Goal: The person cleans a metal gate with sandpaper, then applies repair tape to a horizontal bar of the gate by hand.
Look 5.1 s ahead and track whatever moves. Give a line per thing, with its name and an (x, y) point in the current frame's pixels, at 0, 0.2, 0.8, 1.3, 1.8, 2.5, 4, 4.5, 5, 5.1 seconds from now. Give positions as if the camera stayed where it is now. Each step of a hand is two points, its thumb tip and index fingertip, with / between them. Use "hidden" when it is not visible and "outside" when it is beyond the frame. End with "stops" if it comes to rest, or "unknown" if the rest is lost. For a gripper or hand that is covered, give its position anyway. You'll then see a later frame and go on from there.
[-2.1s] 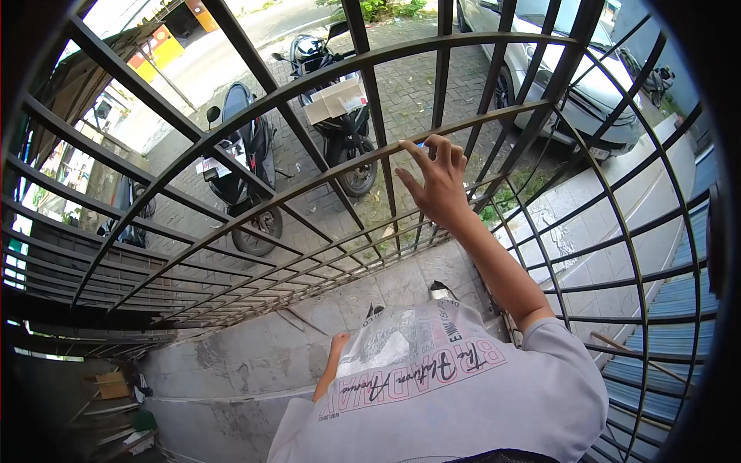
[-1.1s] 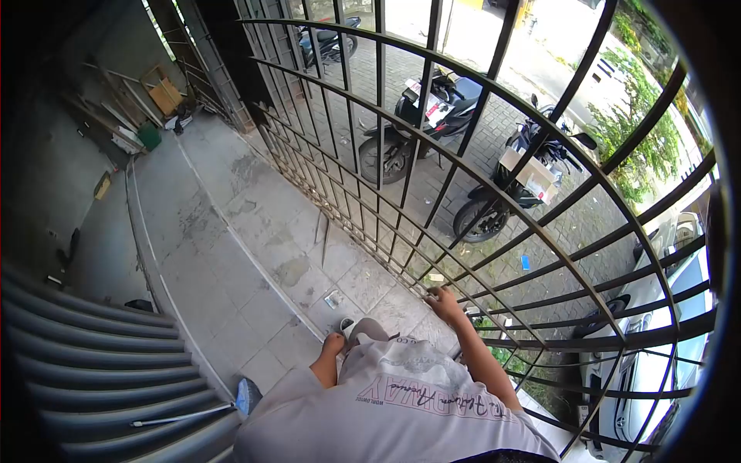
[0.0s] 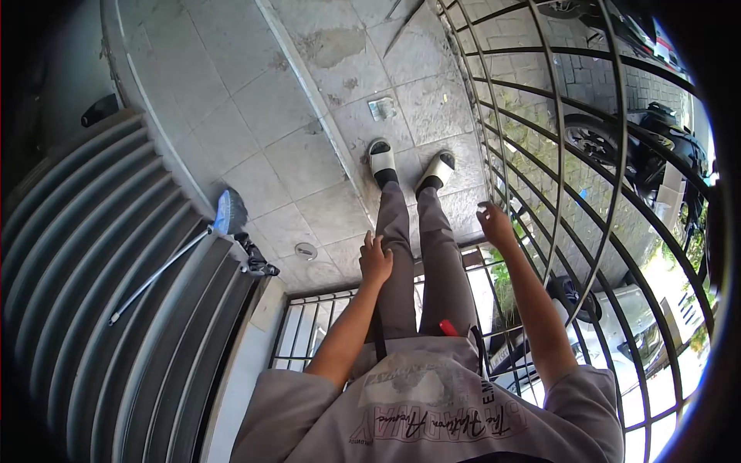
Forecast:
left hand: (387, 248)/(381, 236) (404, 249)/(396, 235) (417, 246)/(409, 232) (419, 247)/(413, 235) (391, 247)/(381, 237) (326, 210)/(318, 190) (266, 309)/(254, 289) outside outside outside
right hand: (477, 214)/(480, 205) (454, 174)/(457, 167) (396, 123)/(395, 115) (394, 132)/(392, 118) (467, 206)/(474, 199) (481, 264)/(485, 258) (477, 291)/(476, 288) (525, 299)/(525, 292) (546, 326)/(544, 320) (544, 327)/(542, 321)

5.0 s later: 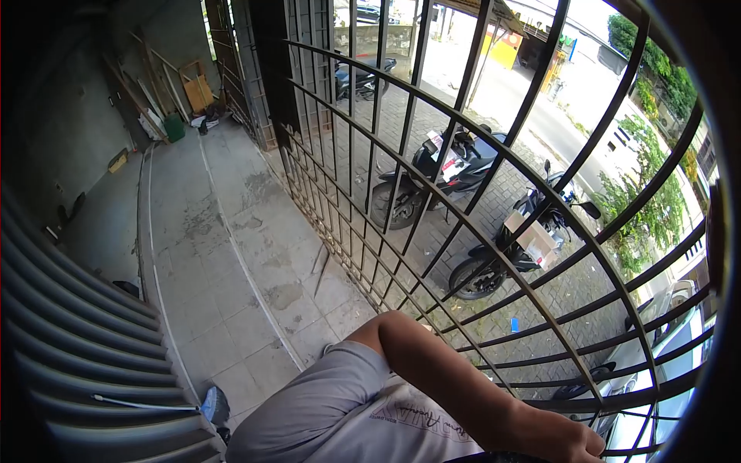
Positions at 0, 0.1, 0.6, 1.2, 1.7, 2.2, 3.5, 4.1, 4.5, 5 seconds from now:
worn sandpaper piece: hidden hidden (429, 370) (395, 270) (418, 248) (419, 266) (409, 270) (569, 340) (555, 307) (560, 335)
right hand: (471, 371)/(470, 372) (466, 370)/(465, 371) (446, 339)/(442, 341) (409, 276)/(416, 270) (431, 262)/(436, 256) (441, 290)/(434, 284) (421, 279)/(424, 274) (548, 335)/(566, 331) (532, 310)/(547, 298) (560, 341)/(567, 339)

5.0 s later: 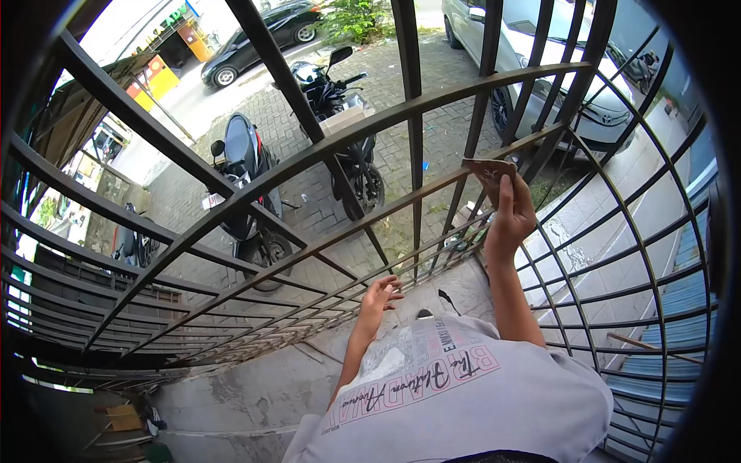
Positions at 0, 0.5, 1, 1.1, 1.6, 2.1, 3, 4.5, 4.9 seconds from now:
worn sandpaper piece: (490, 177) (413, 200) (390, 292) (361, 312) (384, 290) (415, 234) (404, 225) (422, 212) (420, 213)
left hand: (388, 286)/(394, 278) (327, 301)/(336, 295) (338, 326)/(348, 317) (341, 321)/(353, 313) (377, 294)/(386, 283) (409, 240)/(400, 203) (391, 236)/(386, 193) (404, 228)/(399, 193) (400, 232)/(397, 198)
right hand: (497, 180)/(497, 169) (415, 218)/(392, 197) (392, 292)/(399, 290) (362, 309)/(367, 304) (377, 300)/(387, 281) (421, 210)/(424, 212) (415, 209)/(413, 224) stops

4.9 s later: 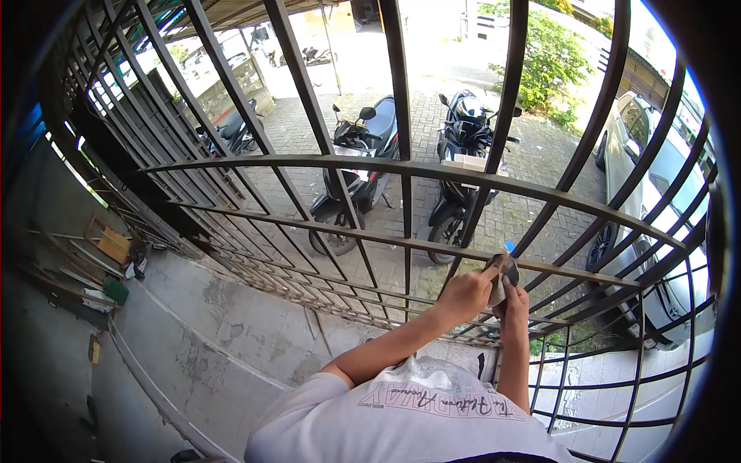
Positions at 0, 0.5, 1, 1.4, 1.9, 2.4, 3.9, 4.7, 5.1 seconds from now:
worn sandpaper piece: (504, 277) (494, 276) (487, 275) (492, 271) (506, 274) (485, 269) (495, 268) (502, 269) (507, 270)
right hand: (504, 274)/(494, 283) (494, 276)/(489, 290) (491, 279)/(486, 295) (494, 277)/(490, 293) (506, 272)/(496, 281) (487, 275)/(479, 285) (495, 275)/(487, 289) (500, 274)/(494, 289) (502, 277)/(496, 292)

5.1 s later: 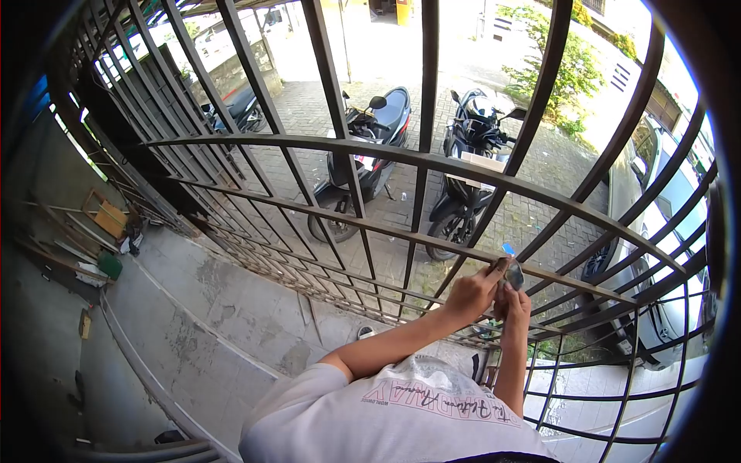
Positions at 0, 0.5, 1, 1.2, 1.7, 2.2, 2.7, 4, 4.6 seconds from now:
worn sandpaper piece: (511, 274) (495, 272) (501, 272) (500, 270) (497, 269) (517, 272) (490, 269) (497, 274) (492, 260)
left hand: (490, 281)/(504, 255) (480, 275)/(494, 251) (486, 281)/(500, 254) (480, 276)/(495, 253) (483, 277)/(497, 253) (494, 281)/(510, 257) (479, 270)/(491, 250) stops
right hand: (505, 281)/(498, 295) (488, 280)/(485, 295) (493, 277)/(490, 292) (489, 276)/(486, 289) (492, 274)/(490, 287) (509, 276)/(507, 286) (488, 274)/(485, 284) (496, 282)/(489, 291) (489, 271)/(482, 279)

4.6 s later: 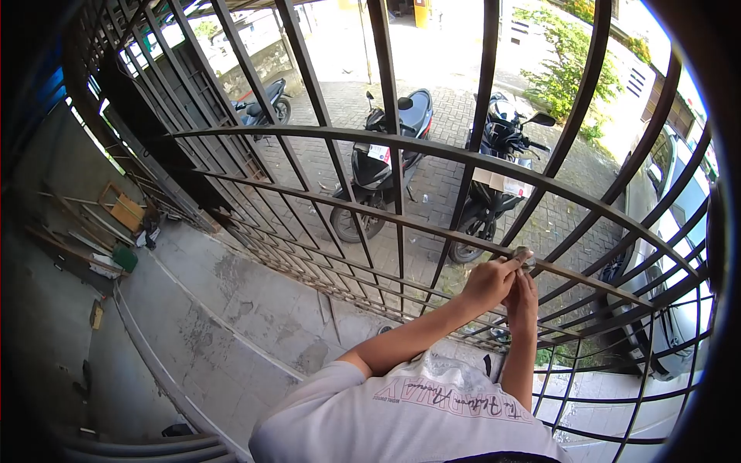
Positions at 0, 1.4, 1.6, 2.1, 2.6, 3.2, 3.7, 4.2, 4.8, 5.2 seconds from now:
worn sandpaper piece: (523, 259) (529, 262) (530, 270) (525, 264) (542, 272) (524, 268) (545, 273) (527, 273) (545, 279) (547, 280)
left hand: (511, 271)/(526, 249) (510, 275)/(525, 244) (511, 274)/(527, 244) (509, 272)/(523, 241) (519, 284)/(536, 253) (509, 276)/(525, 247) (523, 281)/(539, 254) (511, 276)/(527, 249) (524, 281)/(542, 255) (524, 285)/(543, 258)
right hand: (520, 270)/(514, 278) (521, 268)/(515, 278) (525, 270)/(518, 277) (514, 269)/(508, 276) (529, 273)/(522, 278) (514, 274)/(507, 278) (532, 275)/(523, 281) (515, 273)/(507, 286) (533, 280)/(523, 285) (538, 286)/(525, 293)

